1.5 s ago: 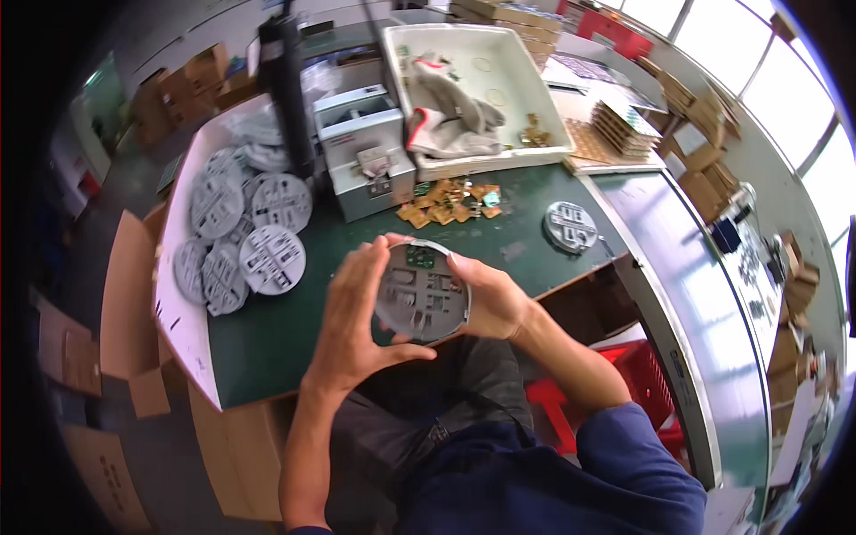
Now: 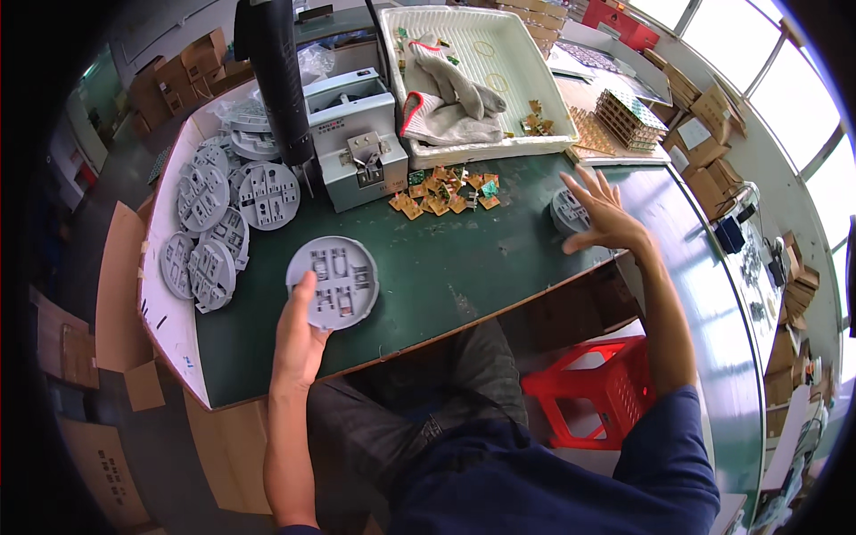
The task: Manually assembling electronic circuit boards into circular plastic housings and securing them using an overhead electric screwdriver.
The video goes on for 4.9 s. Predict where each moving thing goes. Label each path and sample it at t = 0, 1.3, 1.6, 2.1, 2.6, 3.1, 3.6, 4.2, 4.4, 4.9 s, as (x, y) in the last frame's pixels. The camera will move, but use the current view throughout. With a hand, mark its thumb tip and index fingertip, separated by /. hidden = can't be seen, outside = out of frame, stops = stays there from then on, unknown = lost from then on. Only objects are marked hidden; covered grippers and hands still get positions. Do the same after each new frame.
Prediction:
black electric screwdriver: (277, 74) (277, 74) (277, 74) (277, 74) (277, 74) (277, 74) (277, 74) (277, 74) (277, 74) (329, 91)
round gray plastic housing: (332, 282) (365, 288) (365, 288) (365, 288) (365, 288) (372, 288) (386, 287) stops
small green and tan circuit board: hidden (432, 228) (402, 266) (373, 281) (394, 281) (407, 255) (385, 253) (371, 264) stops
left hand: (299, 273)/(325, 263) (363, 319)/(331, 286) (385, 292)/(368, 255) (384, 296)/(361, 262) (381, 305)/(367, 283) (387, 315)/(357, 267) (417, 316)/(344, 263) (411, 317)/(351, 263) (412, 316)/(356, 264) (412, 316)/(357, 267)
right hand: (561, 239)/(560, 175) (443, 238)/(422, 216) (419, 280)/(395, 253) (394, 292)/(375, 265) (402, 296)/(382, 274) (409, 274)/(400, 251) (394, 265)/(390, 241) (389, 269)/(377, 246) (401, 275)/(382, 256) (286, 22)/(278, 53)

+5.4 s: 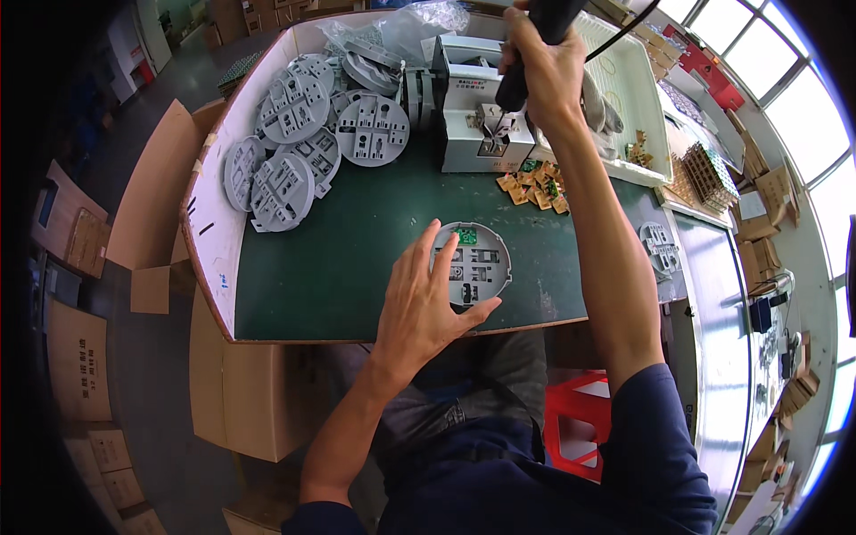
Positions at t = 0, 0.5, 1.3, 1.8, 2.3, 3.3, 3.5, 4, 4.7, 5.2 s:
black electric screwdriver: (540, 33) (566, 87) (523, 109) (533, 73) (540, 5) stops
round gray plastic housing: (658, 249) (658, 249) (658, 249) (658, 249) (658, 249) (660, 245) (665, 244) (707, 256) (729, 372) (729, 372)
round gray plastic housing: (650, 258) (650, 258) (650, 258) (650, 258) (650, 258) (653, 249) (657, 248) (700, 258) (721, 373) (721, 373)
round gray plastic housing: (471, 263) (475, 262) (476, 261) (477, 269) (508, 320) (699, 246) (701, 245) (723, 256) (738, 374) (738, 374)
round gray plastic housing: (281, 191) (281, 191) (281, 191) (281, 191) (281, 191) (283, 186) (284, 186) (281, 186) (294, 171) (441, 240)
small green and tan circuit board: (467, 237) (471, 234) (470, 234) (468, 233) (498, 225) hidden hidden hidden hidden hidden
left hand: (492, 301)/(452, 235) (496, 299)/(455, 232) (495, 299)/(456, 232) (492, 294)/(450, 222) (501, 320)/(451, 202) (291, 213)/(273, 177) (291, 211)/(275, 174) (285, 210)/(269, 176) (240, 178)/(242, 173) (402, 225)/(401, 209)
right hand: (507, 5)/(507, 15) (505, 95)/(502, 61) (458, 134)/(473, 131) (469, 89)/(471, 73) (545, 204)/(473, 212) (637, 268)/(656, 203) (635, 268)/(649, 202) (673, 265)/(699, 224) (605, 222)/(611, 196) (599, 222)/(598, 202)

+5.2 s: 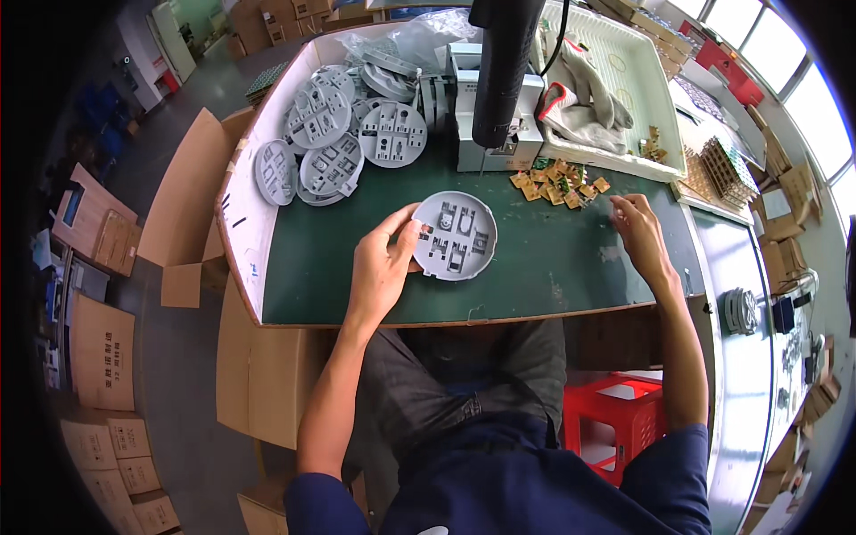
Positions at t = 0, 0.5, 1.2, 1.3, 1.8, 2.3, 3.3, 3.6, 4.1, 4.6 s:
round gray plastic housing: (452, 235) (484, 242) stops
small green and tan circuit board: (617, 207) (566, 201) (498, 227) (503, 234) (510, 252) (514, 257) (499, 210) (489, 216) stops
left hand: (416, 223)/(418, 209) (453, 288)/(439, 259) (493, 245)/(492, 225) (497, 250)/(494, 229) (489, 258)/(490, 242) (490, 266)/(492, 250) (512, 281)/(468, 199) (512, 282)/(468, 204) (511, 282)/(472, 216) (507, 280)/(472, 218)
right hand: (612, 219)/(610, 199) (574, 203)/(562, 182) (502, 253)/(498, 213) (504, 254)/(502, 214) (510, 267)/(504, 233) (510, 273)/(502, 239) (509, 221)/(504, 194) (499, 225)/(492, 201) (514, 234)/(497, 214) (464, 33)/(471, 9)

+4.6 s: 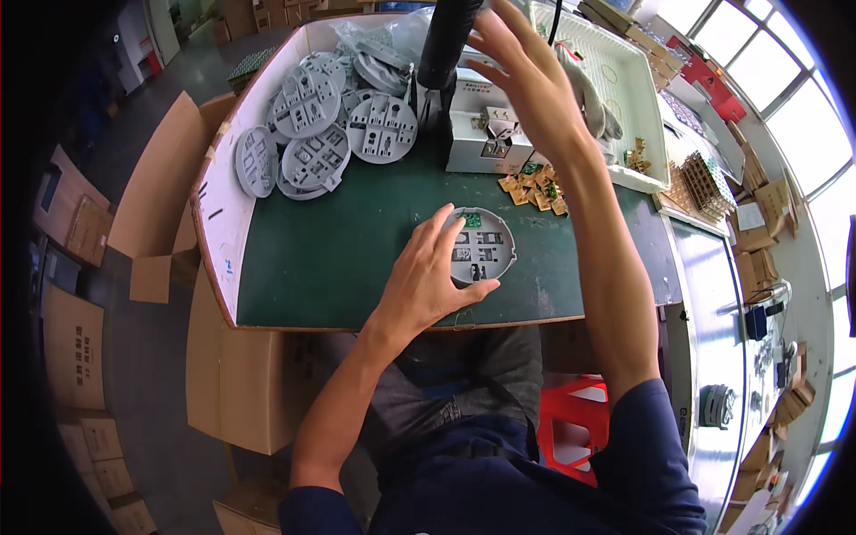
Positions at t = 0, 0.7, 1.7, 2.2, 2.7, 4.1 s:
black electric screwdriver: (449, 37) (539, 38) (538, 97) (531, 98) (557, 59) (452, 48)
round gray plastic housing: (476, 246) (476, 250) (479, 249) (471, 243) (462, 237) (636, 250)
round gray plastic housing: (316, 156) (316, 156) (316, 156) (316, 156) (316, 156) (362, 199)
small green and tan circuit board: (471, 221) (471, 222) (474, 221) (465, 215) (454, 208) hidden
right hand: (479, 29)/(484, 7) (502, 26)/(507, 39) (479, 120)/(487, 93) (469, 129)/(476, 108) (506, 99)/(516, 72) (569, 213)/(572, 197)

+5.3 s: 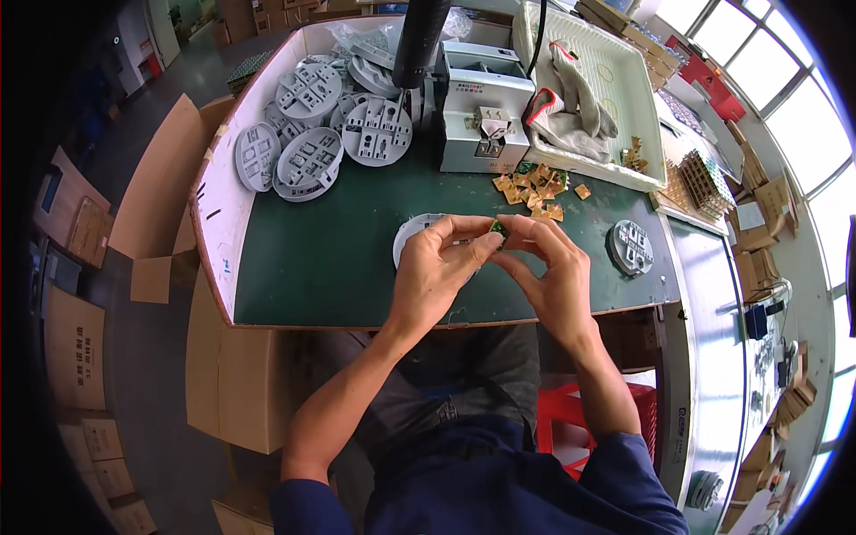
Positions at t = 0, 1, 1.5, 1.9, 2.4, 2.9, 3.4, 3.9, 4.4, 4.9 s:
black electric screwdriver: (420, 37) (420, 37) (420, 37) (420, 37) (420, 37) (546, 30) (544, 70) (502, 92) (486, 104) (470, 94)
small green and tan circuit board: (498, 229) (496, 235) (438, 223) stops
left hand: (494, 239)/(493, 224) (467, 262)/(457, 228) (459, 293)/(411, 212) (459, 292)/(417, 218) (467, 288)/(423, 229) (465, 289)/(421, 230) unknown
right hand: (502, 253)/(501, 223) (492, 255)/(486, 223) (449, 232)/(440, 206) (459, 240)/(443, 212) (526, 80)/(516, 45) (508, 18)/(505, 33) (488, 75)/(499, 47) (446, 104)/(463, 63) (426, 128)/(436, 101) (413, 128)/(424, 95)

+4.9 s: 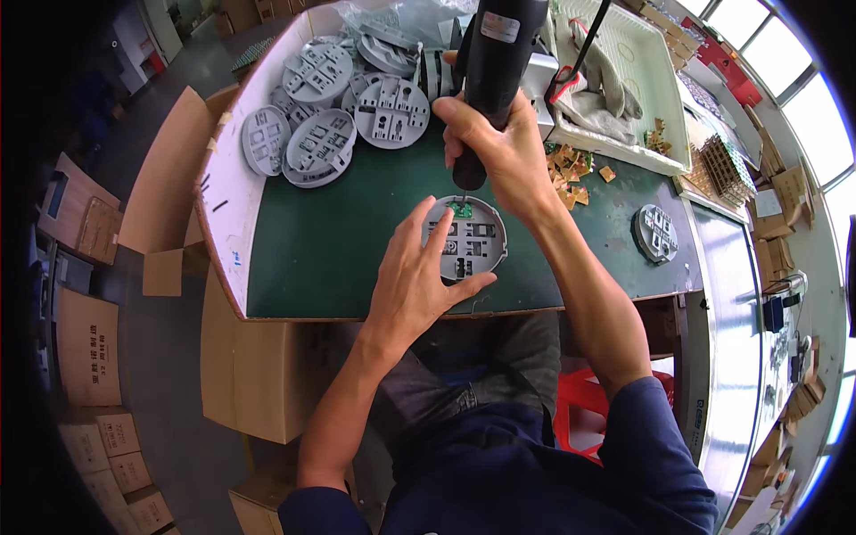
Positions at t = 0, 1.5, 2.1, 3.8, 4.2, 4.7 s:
black electric screwdriver: (495, 70) (533, 22) stops
round gray plastic housing: (465, 238) (659, 223) (669, 235) stops
round gray plastic housing: (320, 142) (319, 138) (343, 158) (458, 229) stops
small green and tan circuit board: hidden hidden hidden (484, 234) (487, 243) (496, 254)
left hand: (488, 275)/(444, 207) (335, 156)/(321, 143) (291, 162)/(319, 155) (466, 248)/(468, 230) (477, 259)/(472, 235) (481, 267)/(488, 249)
right hand: (433, 105)/(443, 70) (630, 247)/(649, 192) (629, 232)/(646, 183) (497, 249)/(491, 213) (495, 255)/(486, 221) (500, 255)/(480, 225)

